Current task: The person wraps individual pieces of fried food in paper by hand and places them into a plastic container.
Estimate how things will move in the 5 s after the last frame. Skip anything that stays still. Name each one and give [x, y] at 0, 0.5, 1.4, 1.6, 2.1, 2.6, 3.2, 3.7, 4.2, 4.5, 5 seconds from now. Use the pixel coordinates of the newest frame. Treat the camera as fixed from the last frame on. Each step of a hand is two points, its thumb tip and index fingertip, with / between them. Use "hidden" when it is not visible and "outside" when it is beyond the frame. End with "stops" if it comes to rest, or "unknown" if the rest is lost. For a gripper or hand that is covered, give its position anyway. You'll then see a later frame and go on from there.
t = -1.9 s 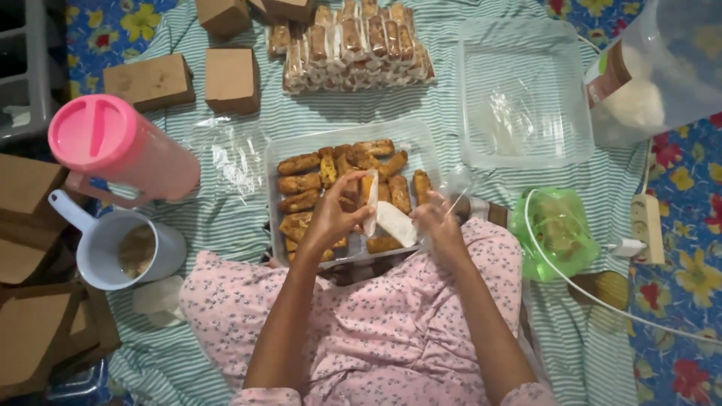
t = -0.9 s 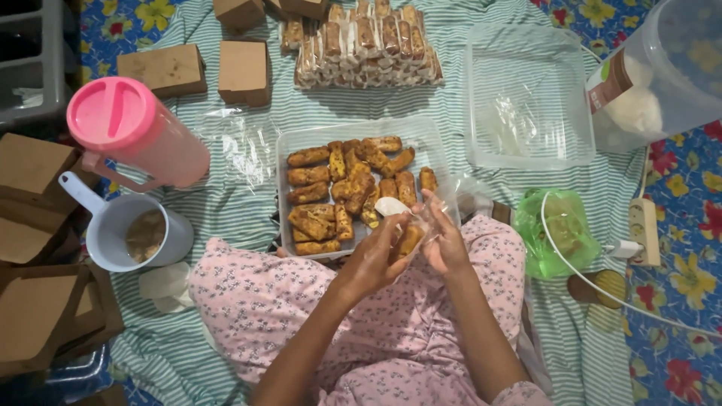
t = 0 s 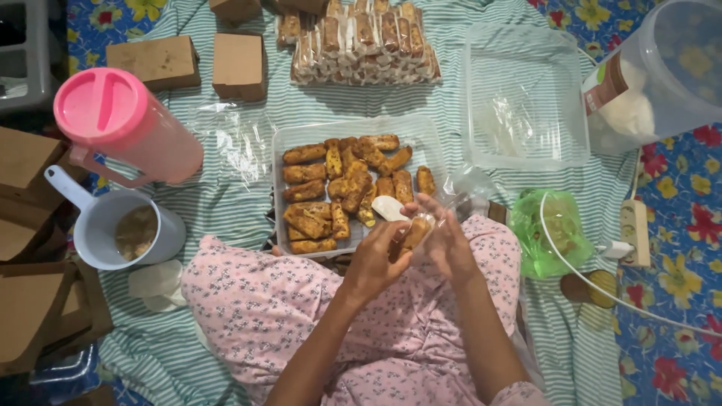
fried roll in white paper liner: [416, 232] [415, 234] [414, 239] [418, 234] [431, 214] [422, 215] [400, 216] [403, 221] [407, 213] [410, 214] [416, 218]
small clear plastic bag: [434, 219] [445, 212] [438, 220] [434, 220] [431, 218] [424, 217] [400, 220] [402, 226] [406, 222] [410, 223] [415, 225]
left hand: [410, 258]/[410, 226] [413, 254]/[410, 220] [404, 263]/[402, 244] [405, 258]/[403, 242] [410, 244]/[403, 236] [398, 247]/[392, 231] [386, 244]/[384, 236] [381, 247]/[383, 244] [385, 246]/[377, 240] [387, 247]/[376, 240] [395, 245]/[385, 237]
right hand: [451, 209]/[421, 194] [433, 211]/[427, 196] [431, 216]/[427, 202] [421, 222]/[419, 205] [414, 224]/[415, 210] [404, 231]/[404, 217] [383, 242]/[388, 216] [434, 197]/[391, 195] [395, 225]/[397, 206] [395, 227]/[397, 214] [395, 227]/[401, 214]

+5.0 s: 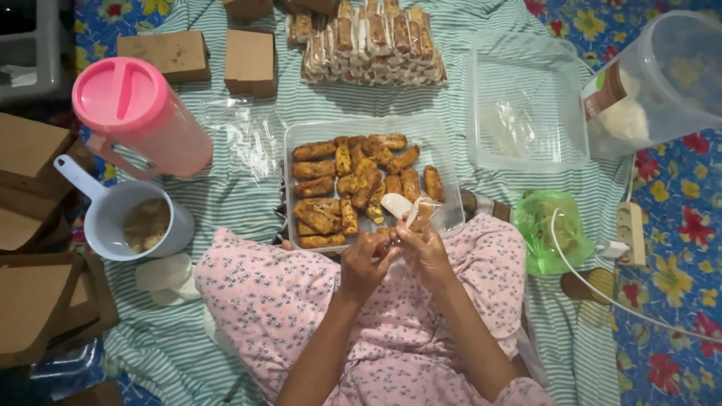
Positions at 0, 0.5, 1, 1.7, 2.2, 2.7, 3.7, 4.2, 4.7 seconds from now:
fried roll in white paper liner: [420, 219] [426, 217] [432, 217] [410, 242] [407, 232] [405, 234] stops
small clear plastic bag: [419, 226] [424, 225] [432, 243] [412, 245] [409, 234] [407, 236] stops
left hand: [400, 245]/[389, 237] [411, 249]/[398, 239] [394, 245]/[385, 252] [403, 238]/[403, 232] [395, 225]/[393, 223] [392, 226]/[389, 227] [386, 231]/[376, 236] [389, 234]/[383, 230] [379, 223]/[381, 223]
right hand: [399, 228]/[405, 215] [411, 227]/[414, 219] [424, 236]/[421, 225] [413, 257]/[399, 245] [426, 231]/[424, 225] [427, 231]/[435, 235] [423, 237]/[436, 243] [418, 239]/[428, 243] [423, 234]/[433, 238]

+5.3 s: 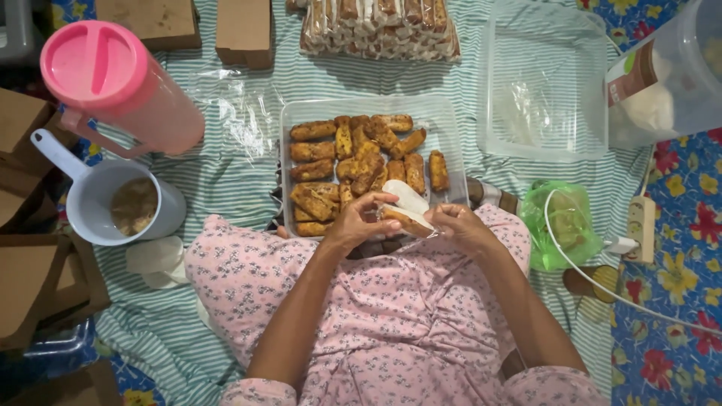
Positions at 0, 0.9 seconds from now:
small clear plastic bag: [413, 226] [425, 235]
left hand: [397, 226]/[393, 196] [386, 236]/[385, 209]
right hand: [432, 217]/[443, 222] [457, 217]/[457, 216]

